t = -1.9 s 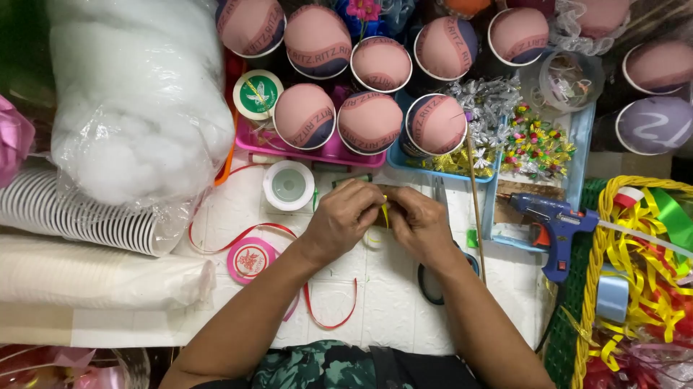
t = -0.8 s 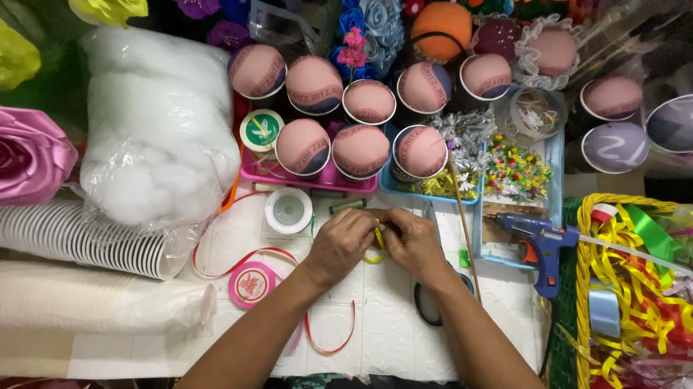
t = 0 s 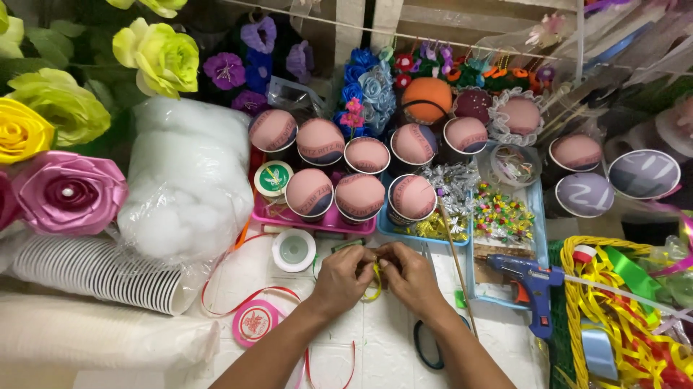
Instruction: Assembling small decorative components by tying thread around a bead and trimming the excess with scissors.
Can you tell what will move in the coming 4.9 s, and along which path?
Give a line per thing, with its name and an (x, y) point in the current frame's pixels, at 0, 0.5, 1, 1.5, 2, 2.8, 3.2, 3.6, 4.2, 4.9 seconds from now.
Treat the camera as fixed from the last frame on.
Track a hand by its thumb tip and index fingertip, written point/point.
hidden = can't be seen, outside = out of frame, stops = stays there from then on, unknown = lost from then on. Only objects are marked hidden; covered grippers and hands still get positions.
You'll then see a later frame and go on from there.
narrow yellow ribbon strip: (376, 281) (374, 273) (372, 272) (372, 267) (369, 269) (379, 271) (374, 268) (382, 274) (382, 282) (382, 296)
left hand: (373, 263)/(372, 260) (365, 261)/(365, 259) (363, 257)/(364, 253) (366, 251)/(363, 246) (366, 252)/(363, 247) (377, 264)/(376, 262) (366, 255)/(369, 253) (373, 264)/(378, 263) (380, 274)/(382, 270) (383, 280)/(384, 276)
right hand: (382, 260)/(377, 252) (382, 262)/(375, 256) (382, 261)/(375, 255) (382, 259)/(376, 255) (404, 251)/(392, 245) (381, 263)/(380, 270) (396, 257)/(392, 249) (408, 258)/(383, 256) (391, 267)/(382, 263) (437, 245)/(436, 245)

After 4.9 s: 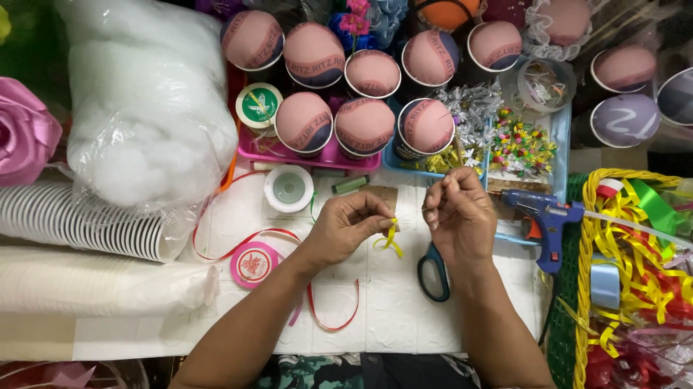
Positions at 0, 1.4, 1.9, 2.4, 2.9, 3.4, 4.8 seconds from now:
narrow yellow ribbon strip: (390, 238) (372, 224) (370, 224) (371, 221) (375, 210) (375, 206) (388, 219)
fine pale thread: hidden (390, 202) (466, 180) (386, 195) (380, 217) hidden (394, 205)
left hand: (391, 221)/(392, 216) (372, 209)/(372, 205) (370, 209)/(371, 203) (369, 208)/(370, 202) (371, 199)/(369, 191) (370, 200)/(367, 192) (384, 211)/(384, 203)
right hand: (452, 181)/(451, 181) (613, 176)/(612, 174) (616, 180)/(618, 177) (508, 176)/(513, 180) (385, 227)/(380, 224) (392, 230)/(394, 190) (410, 204)/(406, 201)

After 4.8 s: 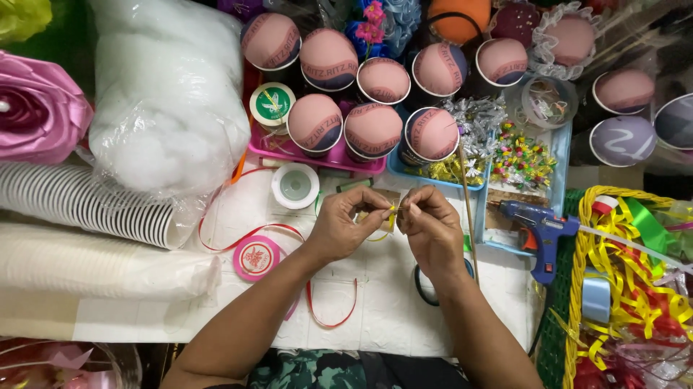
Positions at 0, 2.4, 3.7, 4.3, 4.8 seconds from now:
narrow yellow ribbon strip: (390, 220) (411, 191) (423, 161) (420, 210) (382, 236)
fine pale thread: (396, 207) hidden hidden (444, 185) hidden
left hand: (386, 212)/(386, 204) (409, 186)/(412, 173) (421, 147)/(421, 138) (427, 187)/(429, 176) (387, 216)/(389, 205)

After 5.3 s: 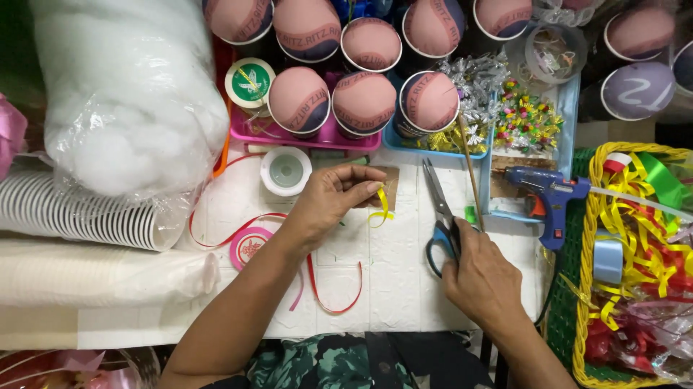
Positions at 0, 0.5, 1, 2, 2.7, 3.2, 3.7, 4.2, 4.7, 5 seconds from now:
narrow yellow ribbon strip: (383, 206) (372, 203) (377, 215) (378, 232) (379, 241) (373, 243) (371, 243) (372, 234) (384, 223) (393, 221)
blue-and-black scissors: (447, 221) (470, 232) (453, 265) (442, 260) (440, 264) (442, 266) (444, 263) (432, 256) (490, 248) (496, 255)
left hand: (379, 186)/(384, 178) (376, 191)/(379, 173) (385, 202)/(391, 185) (387, 225)/(397, 206) (390, 228)/(398, 215) (382, 234)/(391, 223) (379, 232)/(389, 223) (385, 222)/(391, 211) (416, 181)/(420, 181) (416, 177)/(426, 178)
right hand: (451, 262)/(461, 221) (480, 262)/(498, 257) (461, 294)/(466, 287) (457, 284)/(455, 281) (461, 283)/(444, 284) (464, 282)/(449, 287) (464, 282)/(457, 281) (454, 273)/(436, 280) (508, 277)/(482, 276) (509, 283)/(488, 281)

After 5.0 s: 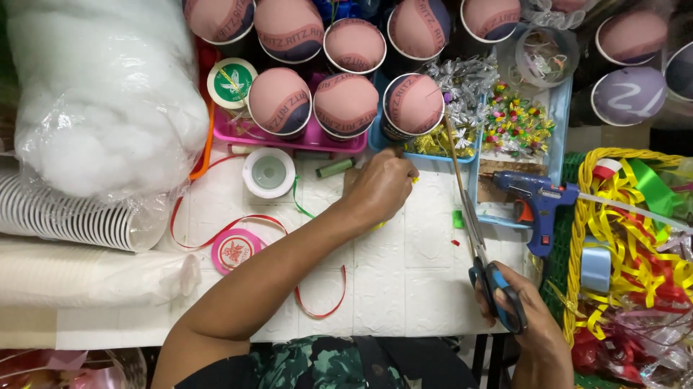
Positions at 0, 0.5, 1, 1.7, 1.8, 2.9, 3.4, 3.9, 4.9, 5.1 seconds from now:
narrow yellow ribbon strip: (381, 225) (385, 203) (301, 234) (285, 206) stops
blue-and-black scissors: (483, 261) (475, 269) (403, 264) stops
left hand: (403, 180)/(414, 181) (394, 181)/(401, 172) (307, 199)/(317, 190) (387, 197)/(380, 183) (385, 197)/(377, 183) (401, 181)/(394, 180) (411, 181)/(408, 176) (394, 178)/(387, 177) (398, 184)/(392, 185) (404, 186)/(394, 184)
right hand: (494, 290)/(475, 288) (475, 291)/(473, 290) (419, 285)/(431, 262) (422, 206)/(428, 193) (419, 199)/(426, 189) (426, 204)/(419, 188) (421, 211)/(421, 194) (421, 209)/(422, 189) stops

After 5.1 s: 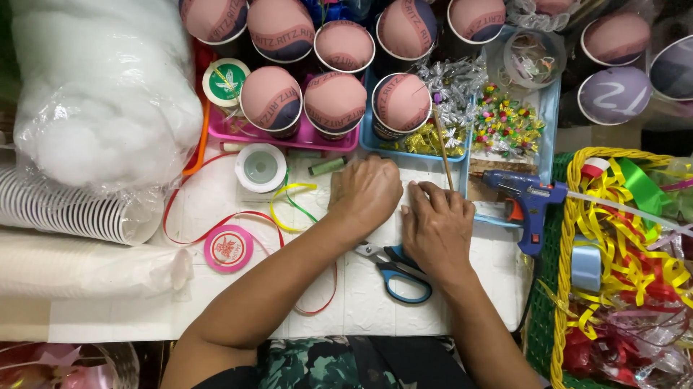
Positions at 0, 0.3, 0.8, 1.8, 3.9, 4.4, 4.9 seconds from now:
tiny yellow ribbon bead: (406, 191) (406, 191) (406, 191) hidden hidden hidden (358, 204)
fine pale thread: hidden hidden hidden hidden hidden (373, 212) (342, 220)
left hand: (392, 183)/(383, 182) (398, 186)/(393, 180) (383, 197)/(375, 188) (378, 242)/(371, 236) (356, 211)/(360, 210) (360, 203)/(365, 195) (352, 205)/(360, 188)
right hand: (406, 207)/(410, 185) (409, 208)/(410, 186) (414, 202)/(416, 187) (392, 184)/(401, 186) unknown

